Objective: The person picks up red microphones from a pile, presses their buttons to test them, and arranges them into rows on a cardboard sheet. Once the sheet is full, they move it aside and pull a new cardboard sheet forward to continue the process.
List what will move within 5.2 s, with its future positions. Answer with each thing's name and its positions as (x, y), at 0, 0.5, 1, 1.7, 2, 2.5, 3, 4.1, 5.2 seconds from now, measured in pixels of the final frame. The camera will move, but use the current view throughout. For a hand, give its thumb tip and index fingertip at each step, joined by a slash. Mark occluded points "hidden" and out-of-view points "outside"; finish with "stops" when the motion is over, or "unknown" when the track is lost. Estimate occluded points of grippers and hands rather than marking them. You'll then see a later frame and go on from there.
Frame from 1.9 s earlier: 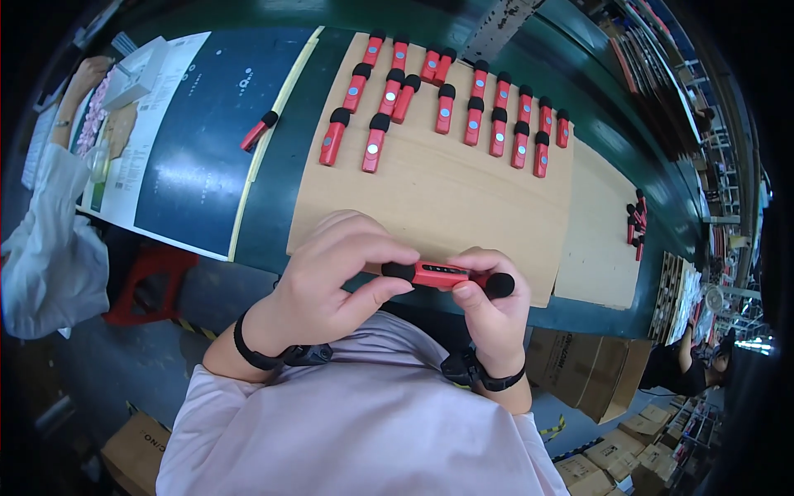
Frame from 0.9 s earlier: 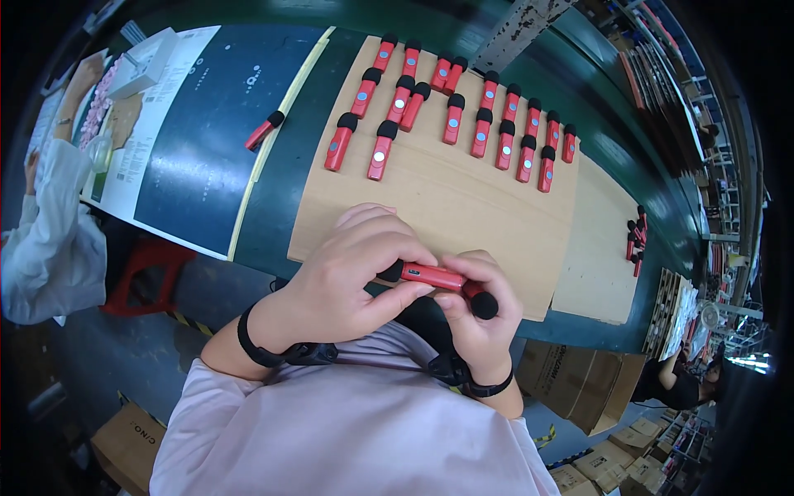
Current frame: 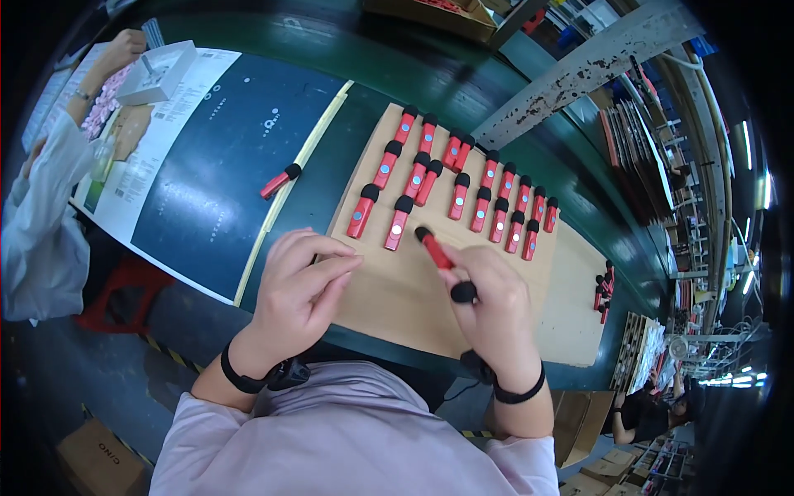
red microphone with black foam tip: (434, 249) (425, 234) stops
red microphone with black foam tip: (464, 291) (435, 274) (434, 317) (438, 343) (445, 344) (447, 345) (448, 346) (450, 243) (450, 243)
left hand: (344, 280)/(351, 262) (338, 280)/(339, 273) (373, 365)/(377, 333) (414, 355)/(427, 329) (423, 349)/(439, 329) (424, 351)/(439, 329) (425, 353)/(435, 332) (307, 271)/(305, 250) (368, 291)/(372, 274)
right hand: (444, 277)/(445, 256) (438, 270)/(437, 248) (428, 332)/(445, 290) (431, 355)/(444, 328) (438, 354)/(454, 327) (440, 356)/(455, 331) (445, 351)/(456, 332) (458, 293)/(458, 264) (592, 300)/(600, 298)

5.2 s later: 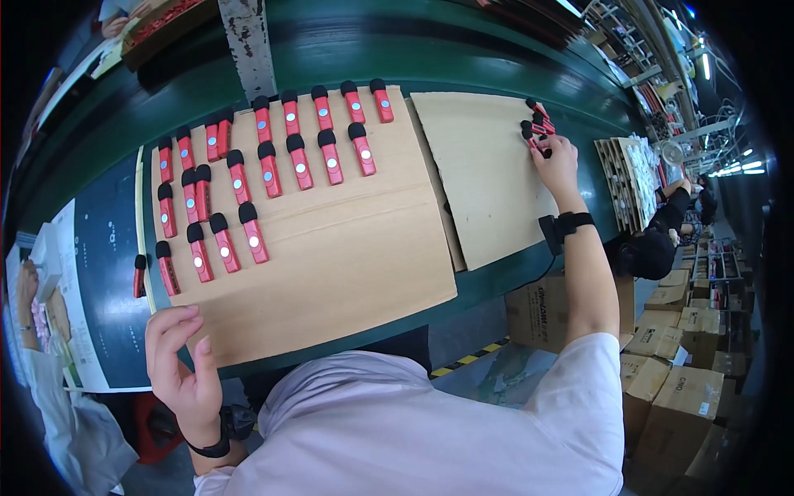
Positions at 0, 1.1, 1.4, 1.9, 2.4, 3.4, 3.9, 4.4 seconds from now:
red microphone with black foam tip: (543, 146) (272, 392) (265, 393) (265, 376) (268, 377) (288, 353) (397, 171) (389, 146)
left hand: (203, 338)/(194, 324) (301, 401)/(276, 368) (297, 401)/(274, 370) (288, 383)/(261, 351) (289, 380)/(267, 355) (314, 362)/(296, 335) (306, 343)/(293, 316) (303, 342)/(293, 316)
right hand: (534, 151)/(542, 144) (304, 399)/(298, 362) (295, 396)/(293, 358) (304, 380)/(295, 352) (301, 369)/(295, 344) (311, 352)/(297, 335) (422, 186)/(418, 166) (411, 168)/(405, 150)

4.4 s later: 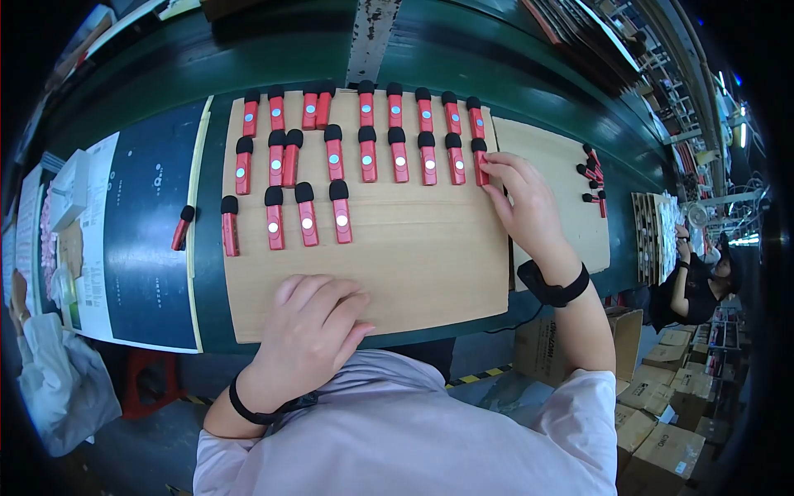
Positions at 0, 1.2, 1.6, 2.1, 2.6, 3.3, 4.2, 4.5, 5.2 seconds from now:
red microphone with black foam tip: hidden (590, 199) (586, 205) (440, 332) (371, 354) (358, 347) (356, 361) (250, 316) (245, 295)
red microphone with black foam tip: hidden (595, 195) (592, 191) (478, 321) (425, 324) (424, 339) (400, 366) (400, 330) (393, 323)
left hand: (363, 329)/(362, 302) (276, 314)/(273, 302) (291, 315)/(287, 303) (394, 348)/(408, 321) (358, 364)/(355, 343) (354, 359)/(347, 328) (338, 355)/(348, 333) (254, 331)/(250, 313) (250, 323)/(247, 303)
right hand: (490, 187)/(489, 170) (587, 202)/(593, 192) (585, 202)/(585, 195) (456, 335)/(446, 312) (403, 346)/(395, 311) (387, 356)/(388, 323) (368, 360)/(356, 341) (385, 335)/(382, 292) (388, 337)/(402, 307)

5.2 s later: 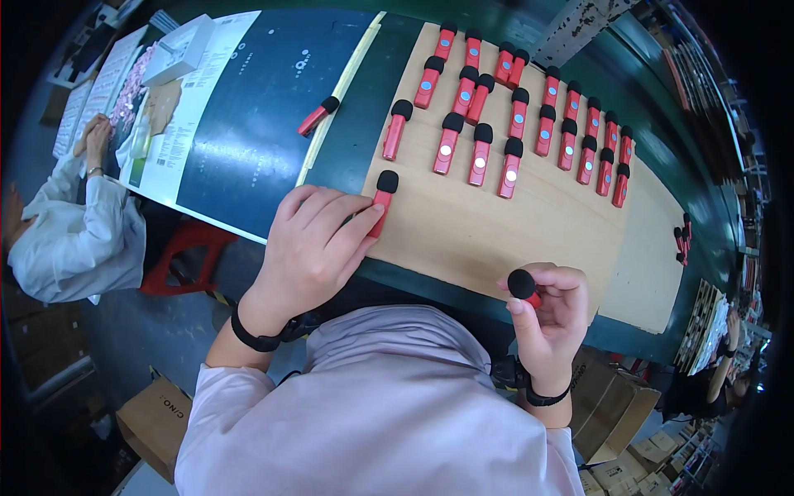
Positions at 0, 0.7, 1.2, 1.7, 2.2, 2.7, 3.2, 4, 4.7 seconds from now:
red microphone with black foam tip: (525, 289) (469, 292) (465, 285) (463, 296) (478, 293) (480, 283) (531, 200) (529, 181) hidden
left hand: (364, 235)/(378, 212) (419, 286)/(441, 255) (425, 296)/(444, 265) (442, 306)/(461, 277) (460, 301)/(472, 274) (476, 298)/(484, 269) (469, 288)/(479, 260) (459, 279)/(474, 257) (459, 265)/(473, 251)
right hand: (508, 302)/(535, 277) (454, 305)/(467, 266) (476, 304)/(482, 268) (469, 311)/(486, 281) (473, 311)/(492, 277) (482, 294)/(498, 270) (532, 232)/(536, 210) (614, 235)/(624, 213) (669, 243)/(680, 240)

